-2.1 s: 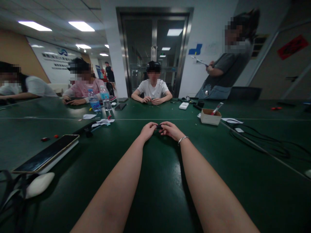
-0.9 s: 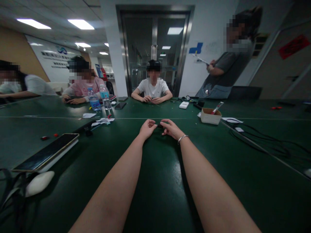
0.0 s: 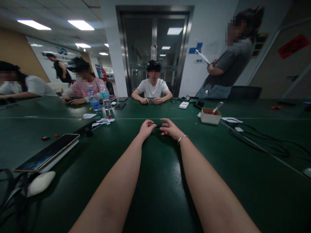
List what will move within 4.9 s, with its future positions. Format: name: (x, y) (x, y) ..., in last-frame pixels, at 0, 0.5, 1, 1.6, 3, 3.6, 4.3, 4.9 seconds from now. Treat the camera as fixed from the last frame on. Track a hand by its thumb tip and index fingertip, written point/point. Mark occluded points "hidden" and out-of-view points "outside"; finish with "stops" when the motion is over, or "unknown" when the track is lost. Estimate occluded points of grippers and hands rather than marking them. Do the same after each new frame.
left hand: (156, 125)/(154, 123) (155, 125)/(153, 124) (155, 125)/(153, 124) (155, 125)/(153, 124) (157, 126)/(156, 127) (158, 127)/(156, 127) (156, 122)/(155, 130) (155, 122)/(155, 130)

